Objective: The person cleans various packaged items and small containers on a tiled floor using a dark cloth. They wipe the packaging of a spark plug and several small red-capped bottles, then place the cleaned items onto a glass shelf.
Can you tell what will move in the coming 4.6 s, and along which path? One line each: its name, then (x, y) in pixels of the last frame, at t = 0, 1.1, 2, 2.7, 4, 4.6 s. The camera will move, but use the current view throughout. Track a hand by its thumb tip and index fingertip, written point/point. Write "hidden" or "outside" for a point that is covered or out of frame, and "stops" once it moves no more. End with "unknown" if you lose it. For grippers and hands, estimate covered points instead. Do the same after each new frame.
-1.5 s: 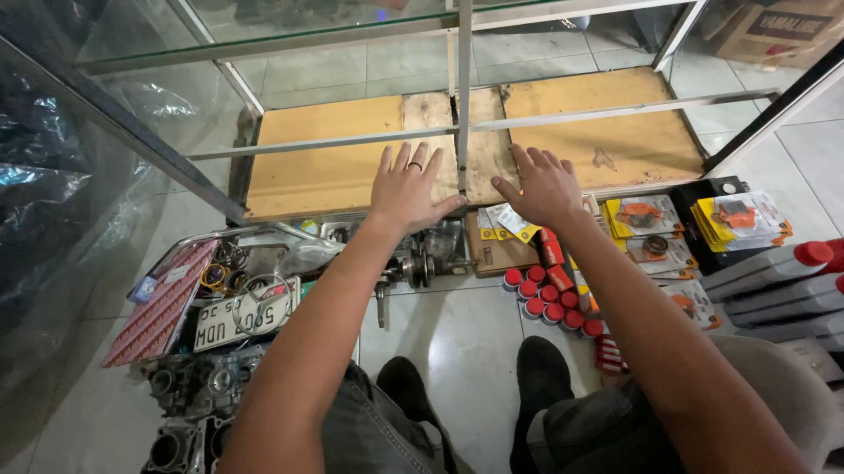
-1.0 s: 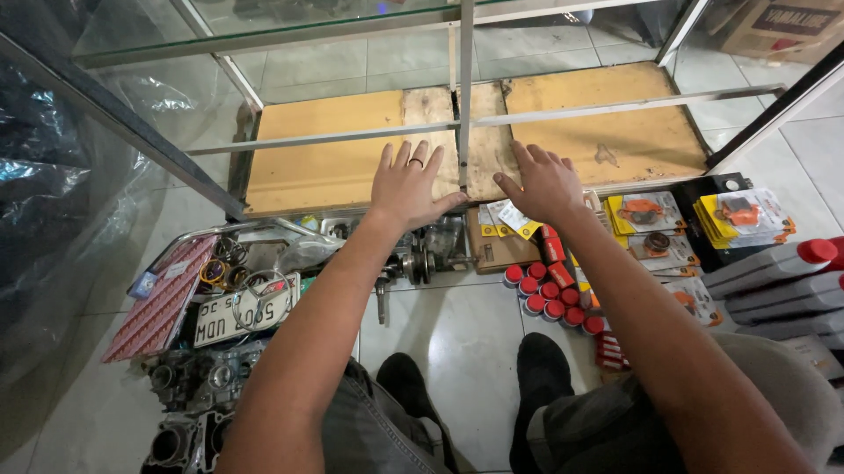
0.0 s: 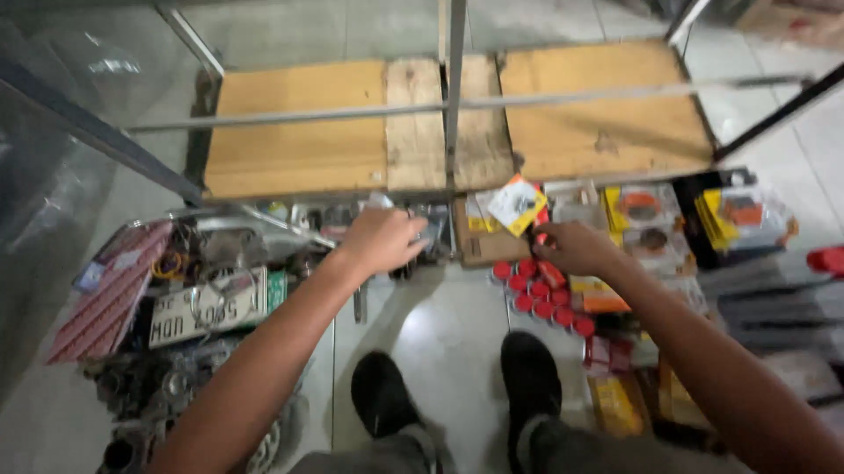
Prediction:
left hand: (421, 244)/(416, 229) (469, 298)/(471, 280) (437, 320)/(441, 320) (422, 244)/(424, 242) (336, 194)/(333, 201) (425, 222)/(424, 222)
right hand: (542, 250)/(537, 235) (502, 319)/(497, 306) (487, 336)/(482, 326) (536, 236)/(532, 218) (584, 215)/(586, 201) (519, 216)/(523, 226)

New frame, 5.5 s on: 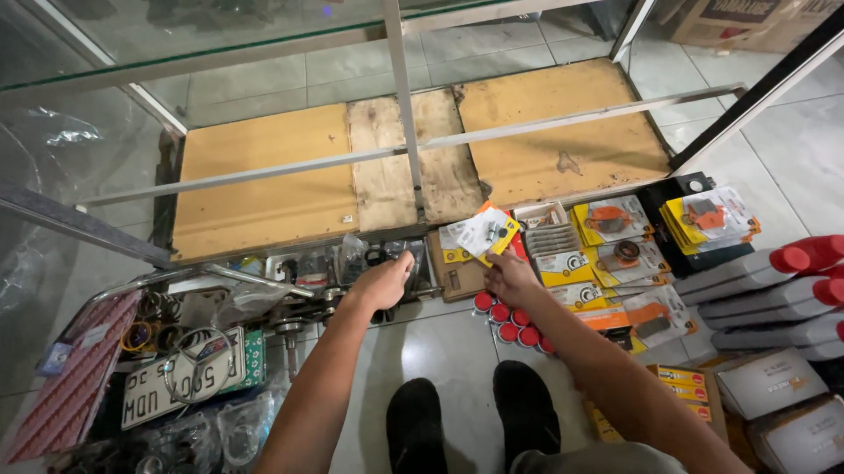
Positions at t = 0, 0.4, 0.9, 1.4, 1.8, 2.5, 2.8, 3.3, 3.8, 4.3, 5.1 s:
yellow and white blister pack: (488, 233) (515, 232) (517, 204) stops
bunch of yellow and white blister packs: (455, 244) (455, 244) (455, 244) (455, 244) (434, 259) (421, 261) (443, 255) (459, 250) (459, 223) (412, 138) (418, 143)
left hand: (405, 276)/(406, 275) (399, 279)/(402, 276) (396, 279)/(397, 275) (402, 282)/(401, 281) (424, 270)/(417, 275) (399, 272)/(396, 264) (412, 265)/(410, 259) (430, 253)/(420, 244) (425, 219)/(425, 234) (401, 170)/(368, 170) (375, 187)/(345, 143)
right hand: (487, 253)/(491, 246) (512, 248)/(514, 245) (495, 257)/(501, 261) (469, 263)/(469, 261) (440, 286)/(438, 287) (476, 251)/(485, 249) (475, 258)/(477, 251) (481, 245)/(475, 231) (472, 240)/(471, 219) (435, 141)/(445, 109) (419, 187)/(449, 117)

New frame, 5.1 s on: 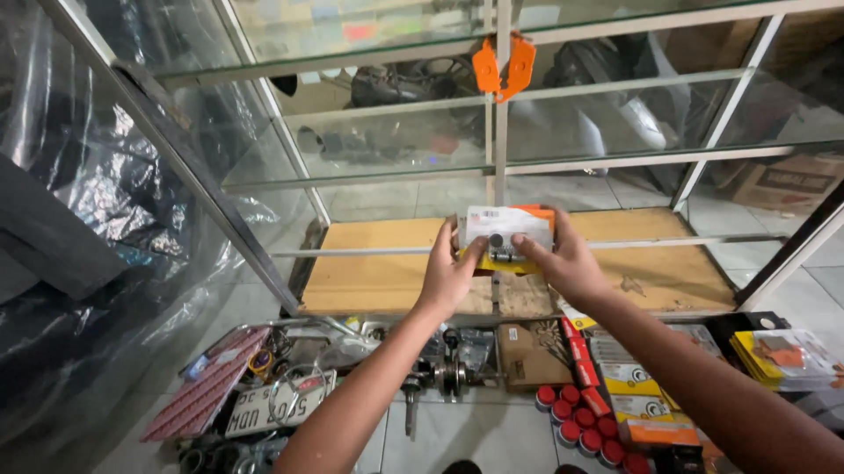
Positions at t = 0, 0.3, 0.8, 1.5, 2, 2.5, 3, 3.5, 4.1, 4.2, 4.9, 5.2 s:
bunch of yellow and white blister packs: (508, 238) (512, 250) (516, 245) (510, 228) (656, 260) outside outside (843, 223) (457, 193) (445, 214) (484, 216) (487, 227)
dark cloth: hidden hidden hidden hidden hidden outside outside outside (513, 212) (506, 216) (569, 217) (566, 237)
left hand: (489, 238)/(473, 218) (481, 241)/(480, 234) (531, 260)/(483, 223) (507, 238)/(487, 229) (676, 262)/(652, 263) outside outside outside/(830, 219) (439, 197)/(427, 189) (425, 228)/(420, 219) (470, 219)/(463, 213) (477, 228)/(464, 218)
right hand: (515, 239)/(535, 209) (524, 243)/(542, 211) (557, 212)/(526, 224) (553, 232)/(543, 222) (738, 256)/(722, 252) outside outside outside (517, 149)/(493, 172) (512, 175)/(500, 184) (594, 172)/(558, 181) (598, 184)/(561, 193)

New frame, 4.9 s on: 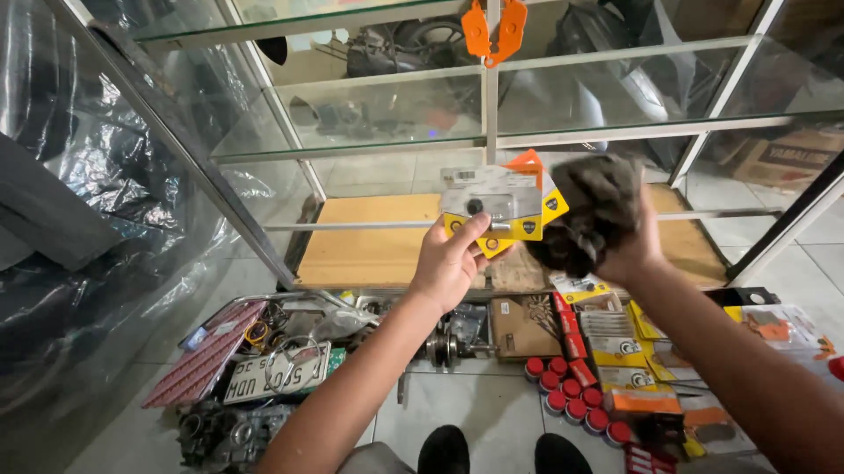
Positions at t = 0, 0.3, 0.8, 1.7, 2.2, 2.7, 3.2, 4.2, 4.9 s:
bunch of yellow and white blister packs: (498, 205) (501, 215) (508, 228) (464, 225) (476, 255) (489, 259) (478, 210) (465, 209) (510, 234)
dark cloth: (589, 211) (584, 230) (575, 236) (569, 284) (506, 253) (519, 246) (507, 244) (501, 257) (563, 227)
left hand: (491, 214)/(482, 205) (496, 223)/(482, 210) (504, 238)/(485, 222) (475, 233)/(456, 223) (510, 270)/(495, 238) (515, 271)/(500, 228) (486, 214)/(478, 209) (441, 208)/(447, 211) (485, 224)/(497, 220)
right hand: (619, 165)/(579, 172) (621, 176)/(581, 184) (558, 224)/(557, 222) (581, 248)/(571, 258) (512, 251)/(492, 233) (544, 252)/(525, 238) (508, 261)/(509, 216) (525, 284)/(504, 263) (551, 220)/(552, 227)

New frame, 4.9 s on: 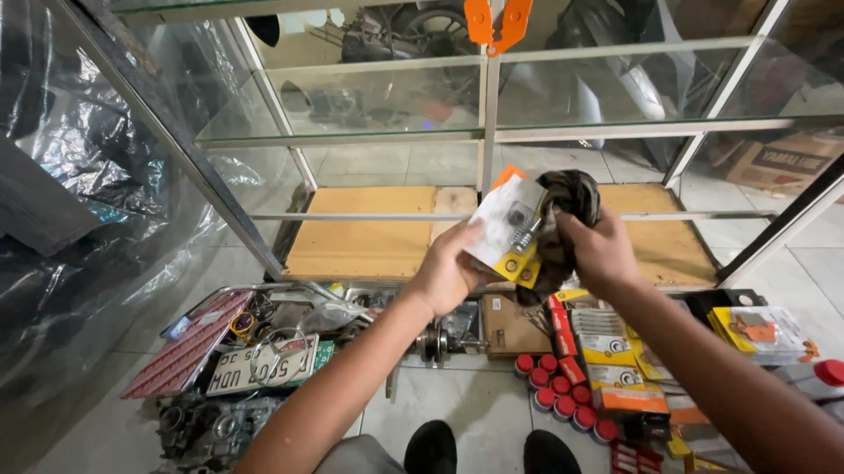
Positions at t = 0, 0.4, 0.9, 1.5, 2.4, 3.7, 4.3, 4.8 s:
bunch of yellow and white blister packs: (509, 228) (505, 271) (454, 228) (458, 218) (479, 228) (499, 223) (501, 245) (490, 211)
dark cloth: (564, 221) (530, 221) (521, 272) (498, 285) (519, 291) (557, 247) (546, 250) (533, 237)
left hand: (483, 217)/(496, 213) (515, 254)/(509, 242) (461, 208)/(447, 204) (469, 206)/(444, 198) (474, 210)/(448, 201) (505, 262)/(508, 231) (500, 263)/(505, 231) (503, 254)/(497, 233)
right hand: (551, 214)/(553, 221) (528, 244)/(521, 228) (541, 274)/(533, 265) (489, 305)/(502, 291) (503, 248)/(514, 255) (561, 202)/(557, 221) (544, 259)/(532, 252) (513, 285)/(530, 258)

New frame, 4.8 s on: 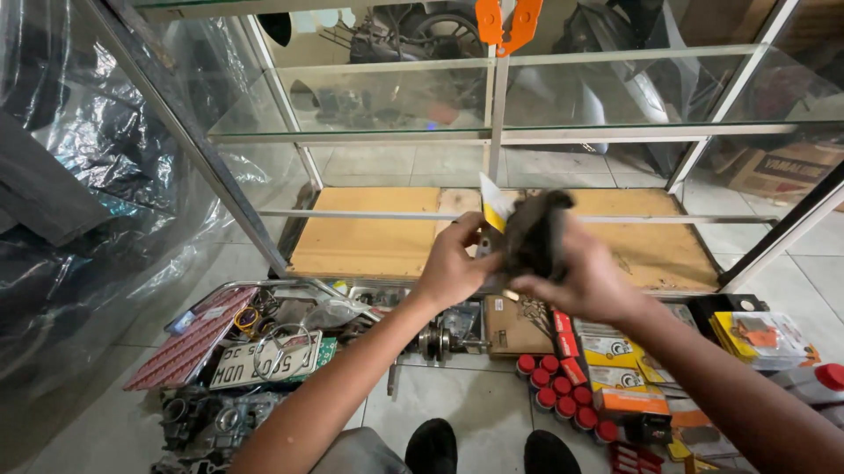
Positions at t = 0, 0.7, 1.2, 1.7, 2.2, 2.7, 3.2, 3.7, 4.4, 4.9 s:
bunch of yellow and white blister packs: (492, 211) (506, 212) (502, 239) (472, 200) (478, 208) (487, 209) (483, 208) (480, 211) (484, 212) (500, 230)
dark cloth: (534, 237) (544, 273) (529, 314) (506, 239) (516, 262) (510, 277) (514, 268) (520, 258) (535, 250) (540, 276)
left hand: (505, 253)/(499, 232) (474, 202)/(480, 199) (488, 219)/(487, 217) (477, 205)/(477, 208) (497, 213)/(501, 216) (509, 224)/(511, 224) (498, 230)/(504, 229) (460, 194)/(470, 201) (466, 198)/(470, 202) (492, 207)/(497, 214)
right hand: (514, 284)/(531, 257) (550, 226)/(552, 234) (506, 263)/(498, 257) (504, 290)/(485, 241) (499, 272)/(520, 230) (509, 256)/(525, 257) (512, 250)/(523, 252) (522, 234)/(529, 247) (545, 217)/(547, 206) (543, 216)/(540, 222)

